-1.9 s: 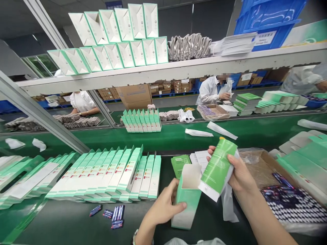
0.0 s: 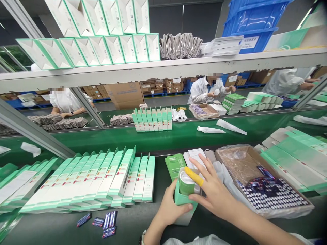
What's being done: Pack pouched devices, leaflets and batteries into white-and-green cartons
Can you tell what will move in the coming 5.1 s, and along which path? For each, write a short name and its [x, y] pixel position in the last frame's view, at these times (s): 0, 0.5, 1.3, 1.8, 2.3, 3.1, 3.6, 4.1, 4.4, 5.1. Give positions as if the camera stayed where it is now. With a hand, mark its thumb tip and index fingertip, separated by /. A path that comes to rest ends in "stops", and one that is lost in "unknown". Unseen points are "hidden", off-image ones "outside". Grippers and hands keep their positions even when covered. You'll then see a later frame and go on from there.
white-and-green carton: [185, 203] [185, 201] [188, 197] [189, 194] [191, 195] [184, 196] [182, 195] [182, 196] [182, 196] [176, 203]
pouched device wrapped in green leaflet: [187, 182] [186, 200] hidden hidden [190, 198] hidden hidden hidden hidden hidden
blue battery pack: hidden hidden [245, 186] [190, 193] hidden hidden hidden hidden hidden hidden
left hand: [194, 206]/[186, 178] [197, 211]/[190, 189] unknown
right hand: [191, 195]/[185, 171] [189, 213]/[182, 196] [248, 187]/[248, 191] [196, 192]/[194, 188] [188, 187]/[187, 174] [190, 186]/[184, 187] [189, 200]/[182, 192] [189, 200]/[182, 194] [188, 199]/[182, 191] [178, 229]/[168, 221]

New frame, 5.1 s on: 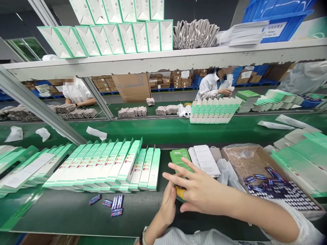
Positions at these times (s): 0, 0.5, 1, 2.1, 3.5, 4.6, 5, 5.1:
white-and-green carton: [180, 193] [180, 190] [190, 185] [192, 193] [199, 118] [224, 117] stops
green leaflet: hidden hidden hidden [182, 161] [182, 161] [185, 173] [180, 170] [180, 171]
white instruction leaflet: hidden hidden hidden [206, 159] [206, 159] [191, 164] [191, 172] [192, 177]
left hand: [172, 185]/[179, 175] [173, 185]/[180, 176] [183, 188]/[182, 177] [186, 202]/[186, 197] [177, 183]/[179, 185] [185, 172]/[184, 164] [190, 176]/[188, 167] [191, 178]/[190, 170]
right hand: [181, 214]/[173, 206] [193, 188]/[183, 179] [192, 184]/[186, 175] [195, 200]/[189, 191] [205, 121]/[206, 122] [204, 180]/[198, 174] [194, 194]/[189, 189] [195, 193]/[190, 185]

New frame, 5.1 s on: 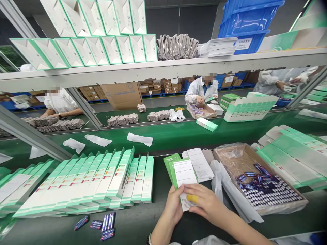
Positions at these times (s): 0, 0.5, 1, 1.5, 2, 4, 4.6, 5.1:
green leaflet: [175, 178] [185, 196] [208, 208] [198, 203] [199, 207] [183, 184] [203, 219] [188, 204]
white instruction leaflet: [187, 183] [198, 202] [194, 202] [185, 202] [186, 206] [173, 186] [204, 220] [186, 209]
small gray pouched accessory: hidden hidden [208, 154] [208, 154] [209, 156] [173, 190] [203, 226] [185, 208]
device in long white pouch: hidden hidden hidden hidden hidden [185, 144] [196, 194] [189, 175]
left hand: [186, 184]/[184, 176] [196, 199]/[195, 188] [193, 192]/[190, 186] [182, 193]/[181, 189] [183, 196]/[181, 191] [172, 189]/[172, 184] [196, 226]/[207, 211] [184, 203]/[186, 190]
right hand: [191, 200]/[185, 192] [197, 180]/[192, 171] [195, 174]/[192, 174] [209, 157]/[206, 151] [209, 157]/[208, 155] [179, 120]/[182, 126] [186, 166]/[187, 167] [193, 170]/[190, 159]

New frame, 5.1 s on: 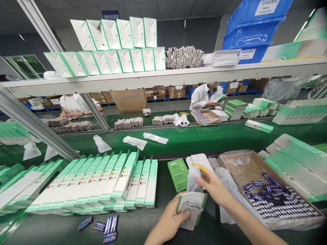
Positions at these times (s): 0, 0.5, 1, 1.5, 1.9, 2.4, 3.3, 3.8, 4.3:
white-and-green carton: [152, 183] [152, 183] [152, 183] [152, 183] [152, 183] [152, 183] [162, 178] [186, 212] [185, 214]
green leaflet: [193, 210] [177, 200] [182, 198] [181, 201] [183, 197] [189, 187] [194, 189] [198, 163] [184, 175]
white instruction leaflet: [191, 215] [185, 217] [186, 214] [184, 207] hidden hidden hidden hidden hidden
device in long white pouch: [194, 180] [188, 200] [189, 207] [188, 207] [190, 201] [195, 183] [201, 202] [203, 172] [192, 172]
left hand: [189, 209]/[191, 195] [184, 187]/[183, 180] [185, 191]/[183, 182] [181, 187]/[183, 182] [197, 204]/[185, 178] [190, 198]/[180, 174] [166, 189]/[162, 170] [188, 214]/[184, 185] [188, 210]/[185, 183]
right hand: [199, 175]/[195, 163] [187, 180]/[183, 174] [183, 196]/[180, 181] [183, 190]/[182, 179] [189, 185]/[189, 170] [186, 184]/[189, 173] [197, 179]/[193, 175] [201, 153]/[195, 151] [186, 179]/[182, 164]

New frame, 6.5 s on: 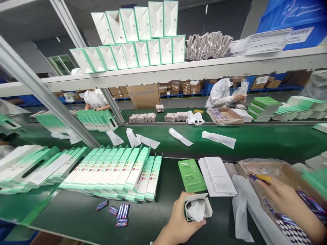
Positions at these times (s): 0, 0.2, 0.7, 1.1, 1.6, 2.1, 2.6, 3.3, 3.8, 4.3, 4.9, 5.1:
white-and-green carton: [198, 208] [196, 210] [196, 207] [197, 207] [195, 201] [194, 201] [195, 203] [199, 200] [207, 145] [208, 129] [222, 129] [222, 129]
blue battery pack: [257, 179] [212, 198] [194, 206] [194, 204] [192, 202] hidden hidden hidden hidden hidden hidden hidden
green leaflet: hidden [191, 174] [191, 174] [191, 174] [191, 174] [191, 174] [191, 174] [191, 174] [191, 174] [191, 174] [190, 173] [186, 168]
left hand: [204, 222]/[198, 198] [205, 222]/[198, 198] [204, 220]/[198, 197] [206, 221]/[196, 194] [184, 210]/[192, 192] [197, 235]/[193, 213] [193, 217]/[195, 211] [193, 218]/[195, 216] [173, 211]/[176, 198] [185, 191]/[186, 184] [185, 170]/[177, 156] [184, 168]/[182, 160]
right hand: [252, 182]/[249, 180] [219, 202]/[214, 192] [200, 204]/[203, 182] [200, 200]/[194, 187] [200, 201]/[196, 186] [208, 209]/[198, 209] [202, 214]/[194, 200] [206, 218]/[195, 205] [218, 152]/[222, 145] [210, 132]/[211, 134] [224, 192]/[219, 182] [233, 185]/[226, 180]

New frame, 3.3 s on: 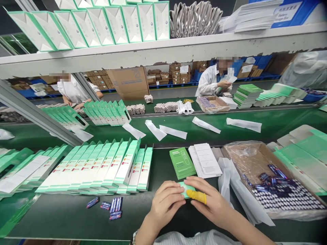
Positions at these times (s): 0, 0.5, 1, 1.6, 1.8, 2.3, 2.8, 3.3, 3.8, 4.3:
white-and-green carton: [186, 190] [195, 132] [197, 117] [210, 117] stops
green leaflet: [182, 163] [182, 163] [182, 163] [181, 161] [177, 157] [180, 172] [189, 188] [199, 189] [198, 188] [190, 183]
white instruction leaflet: [207, 159] [207, 159] [207, 159] [206, 159] [208, 159] [192, 174] [203, 195] [202, 193] [201, 191] [204, 194]
small gray pouched accessory: hidden hidden hidden hidden hidden [218, 152] [218, 152] [218, 152] [228, 150] [206, 184]
left hand: [184, 202]/[186, 200] [164, 199]/[166, 187] [176, 179]/[177, 172] [176, 159]/[168, 147] [175, 158]/[172, 150] [186, 169]/[184, 162] [198, 185]/[197, 175] [197, 185]/[195, 175] [195, 183]/[193, 176] [198, 182]/[195, 170]
right hand: [195, 200]/[185, 191] [206, 139]/[209, 132] [199, 121]/[200, 123] [212, 175]/[207, 166] [219, 168]/[213, 164] [196, 195]/[190, 190] [202, 171]/[196, 163] [218, 157]/[213, 150] [227, 149]/[224, 146] [199, 173]/[202, 178]

